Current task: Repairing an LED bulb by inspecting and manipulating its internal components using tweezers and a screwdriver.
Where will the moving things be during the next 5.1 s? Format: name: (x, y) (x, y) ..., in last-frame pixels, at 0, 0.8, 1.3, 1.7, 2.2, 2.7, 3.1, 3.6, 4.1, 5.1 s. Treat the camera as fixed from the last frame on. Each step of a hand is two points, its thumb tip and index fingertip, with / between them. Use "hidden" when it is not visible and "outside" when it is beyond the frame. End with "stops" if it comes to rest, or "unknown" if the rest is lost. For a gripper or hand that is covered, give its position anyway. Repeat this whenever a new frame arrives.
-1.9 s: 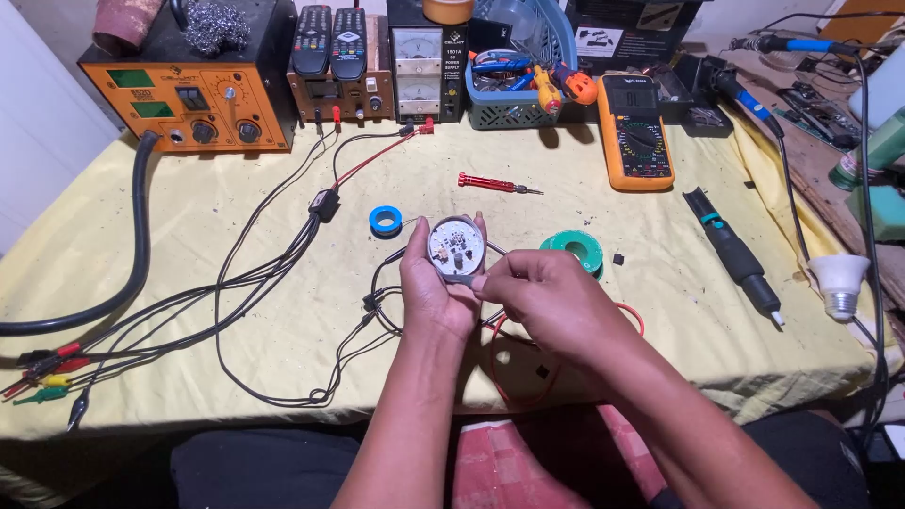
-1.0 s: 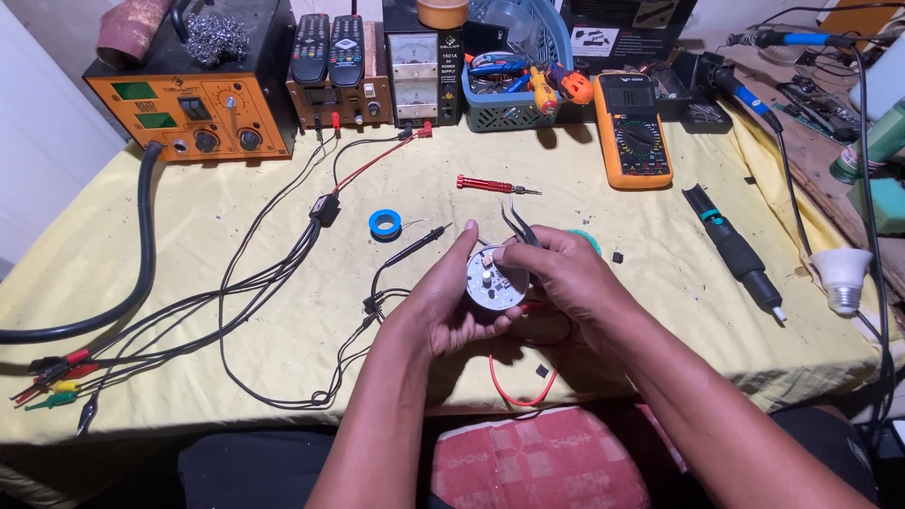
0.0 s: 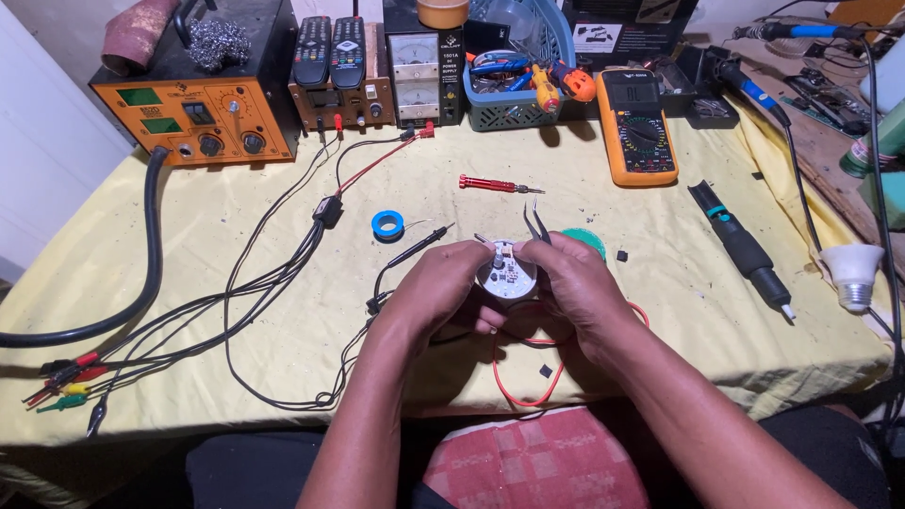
opened white LED bulb with circuit board: (505, 273) (502, 272) (502, 273) (509, 261) (527, 242) (532, 242) (523, 236) (525, 228) (501, 232) (476, 268)
curved metal tweezers: (540, 233) (537, 234) (540, 232) (553, 223) (572, 237) (573, 237) (578, 219) (580, 227) (555, 254) (526, 260)
left hand: (502, 251)/(510, 269) (490, 250)/(508, 262) (489, 251)/(506, 256) (491, 241)/(512, 230) (516, 221)/(527, 216) (527, 221)/(527, 218) (536, 281)/(520, 221) (531, 257)/(514, 219) (474, 211)/(497, 193) (505, 291)/(482, 240)
right hand: (515, 255)/(510, 257) (503, 253)/(513, 263) (525, 253)/(523, 257) (541, 245)/(527, 239) (571, 229)/(546, 231) (571, 232)/(552, 236) (571, 224)/(549, 222) (568, 226)/(555, 224) (544, 237)/(546, 244) (546, 265)/(528, 276)

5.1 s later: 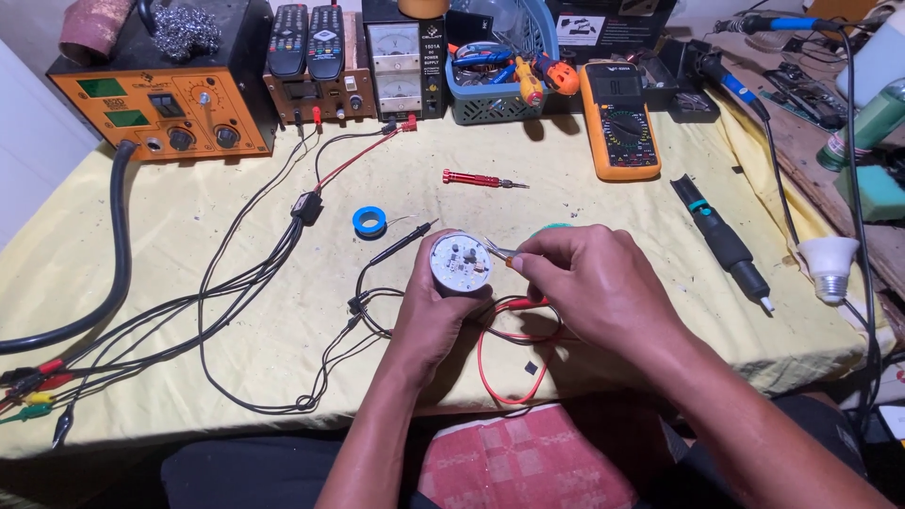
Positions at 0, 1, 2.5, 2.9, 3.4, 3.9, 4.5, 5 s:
opened white LED bulb with circuit board: (461, 264) (468, 266) (478, 267) (480, 266) (476, 271) (478, 266) (477, 271) (483, 273)
curved metal tweezers: (511, 256) (504, 253) (517, 247) (535, 244) (530, 266) (531, 253) (531, 278) (552, 275)
left hand: (490, 288)/(467, 236) (495, 289)/(476, 239) (505, 296)/(486, 236) (507, 298)/(486, 236) (492, 290)/(479, 236) (478, 292)/(458, 240) (502, 288)/(460, 251) (473, 296)/(459, 261)
right hand: (531, 261)/(513, 272) (528, 240)/(514, 252) (508, 266)/(496, 259) (508, 261)/(501, 256) (502, 265)/(499, 257) (493, 266)/(498, 215) (496, 290)/(490, 267) (518, 285)/(509, 258)

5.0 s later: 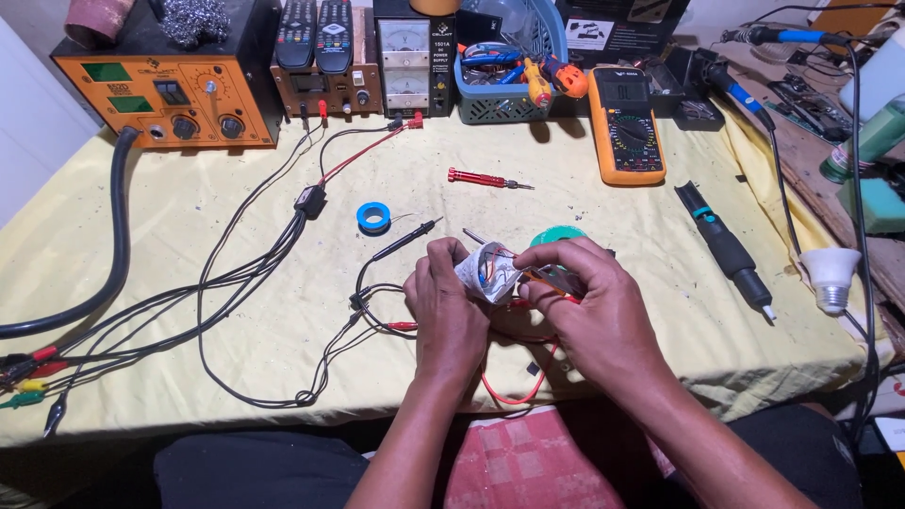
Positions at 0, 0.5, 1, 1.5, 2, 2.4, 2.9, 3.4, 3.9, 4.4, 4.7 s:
opened white LED bulb with circuit board: (488, 273) (492, 269) (498, 270) (498, 268) (488, 260) (481, 251) (488, 254) (481, 250) stops
curved metal tweezers: (559, 276) (569, 274) (576, 277) (576, 278) (563, 265) (531, 261) (548, 258) (541, 250) (536, 241) stops
left hand: (475, 296)/(463, 260) (472, 310)/(472, 249) (471, 311)/(477, 247) (472, 308)/(478, 247) (479, 292)/(470, 243) (493, 284)/(465, 239) (481, 286)/(471, 232) (486, 279)/(465, 232) (482, 281)/(458, 230) stops
right hand: (524, 285)/(515, 257) (524, 276)/(540, 245) (520, 279)/(522, 267) (523, 277)/(527, 268) (496, 266)/(502, 253) (482, 268)/(493, 240) (513, 257)/(508, 237) (500, 247)/(498, 234) (486, 249)/(485, 239) (475, 260)/(476, 243) (477, 260)/(476, 241)

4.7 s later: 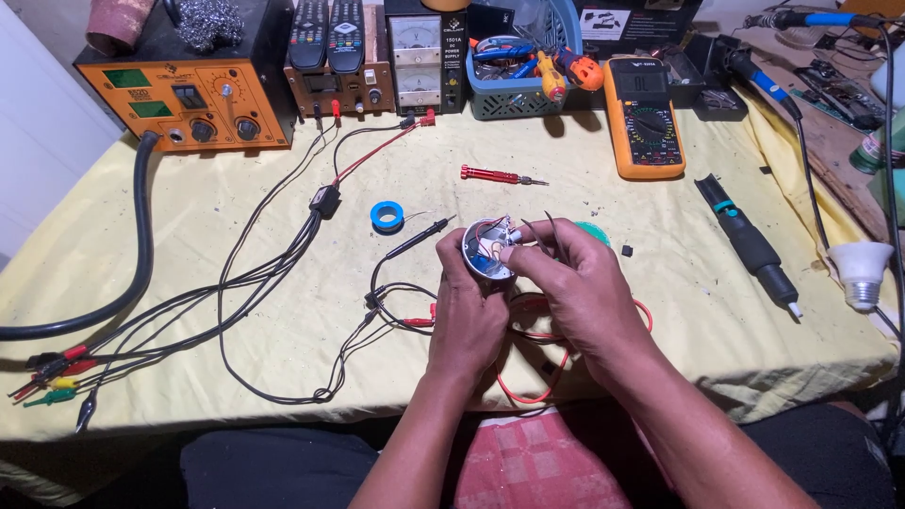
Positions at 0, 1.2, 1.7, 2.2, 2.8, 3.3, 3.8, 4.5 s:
opened white LED bulb with circuit board: (489, 249) (514, 254) stops
curved metal tweezers: (550, 243) (579, 248) (591, 253) (590, 252) (614, 255) (657, 254) (653, 259) (648, 257)
left hand: (502, 276)/(472, 230) (506, 283)/(499, 230) (501, 293)/(511, 233) (500, 290)/(508, 232) (501, 289)/(508, 232) (505, 286)/(502, 227) (511, 288)/(509, 227) (502, 297)/(510, 238)
right hand: (492, 260)/(491, 241) (530, 261)/(524, 251) (547, 266)/(544, 256) (540, 267)/(539, 254) (570, 251)/(564, 242) (654, 263)/(656, 243) (655, 269)/(654, 247) (659, 268)/(648, 251)

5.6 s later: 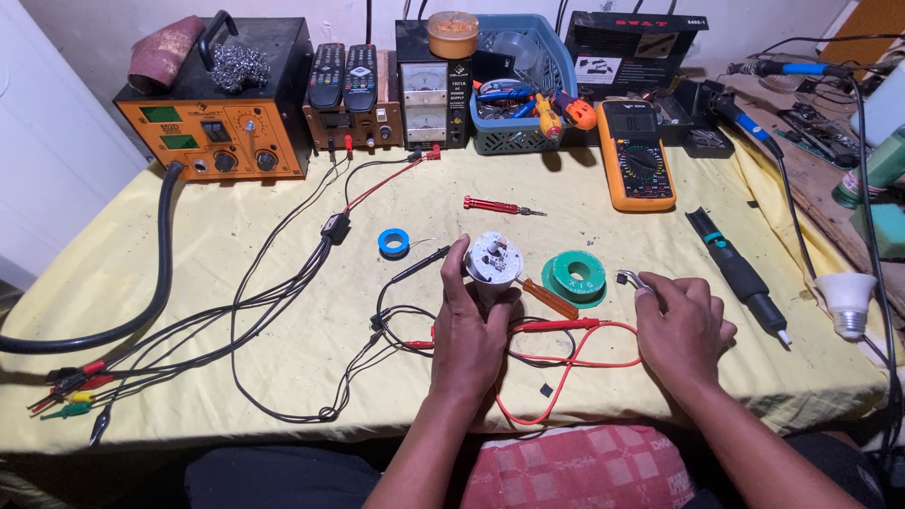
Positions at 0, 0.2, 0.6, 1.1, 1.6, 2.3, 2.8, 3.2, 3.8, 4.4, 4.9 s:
opened white LED bulb with circuit board: (492, 264) (496, 264) (504, 269) (513, 272) (519, 279) (518, 285) (516, 292) (519, 293) (515, 291) stops
curved metal tweezers: (639, 286) (640, 285) (639, 285) (641, 285) (658, 304) stops
left hand: (509, 296)/(461, 237) (509, 298)/(471, 235) (513, 300)/(480, 243) (519, 302)/(491, 251) (507, 311)/(500, 257) (499, 267)/(509, 259) (501, 269)/(519, 262) (505, 273)/(519, 260) (499, 269)/(514, 257) (489, 274)/(504, 259) (490, 269)/(503, 255)
right hand: (645, 294)/(645, 277) (646, 293)/(645, 277) (646, 294)/(644, 278) (648, 286)/(653, 270) (519, 269)/(519, 244) (515, 272)/(511, 248) (516, 274)/(508, 261) (519, 277)/(508, 268) (515, 269)/(507, 265) (517, 268)/(509, 264) (508, 278)/(509, 262)

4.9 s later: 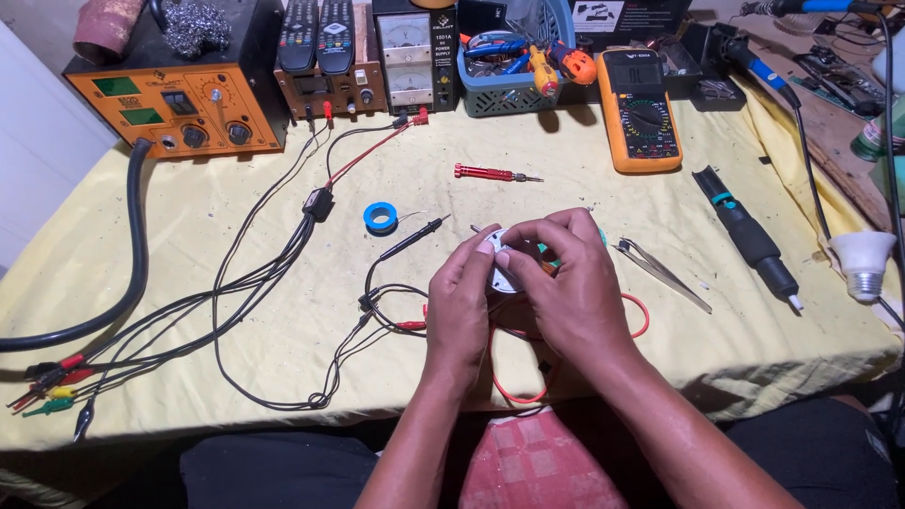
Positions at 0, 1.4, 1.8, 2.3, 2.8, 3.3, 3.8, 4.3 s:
left hand: (484, 243)/(498, 227) (493, 246)/(506, 229) (497, 247)/(509, 229) (500, 250)/(515, 230) (504, 246)/(516, 230) stops
right hand: (503, 253)/(504, 236) (520, 242)/(510, 239) (512, 244)/(505, 245) (513, 243)/(511, 251) (515, 242)/(521, 247) (518, 240)/(520, 243) (542, 241)/(524, 231) (539, 265)/(517, 248)

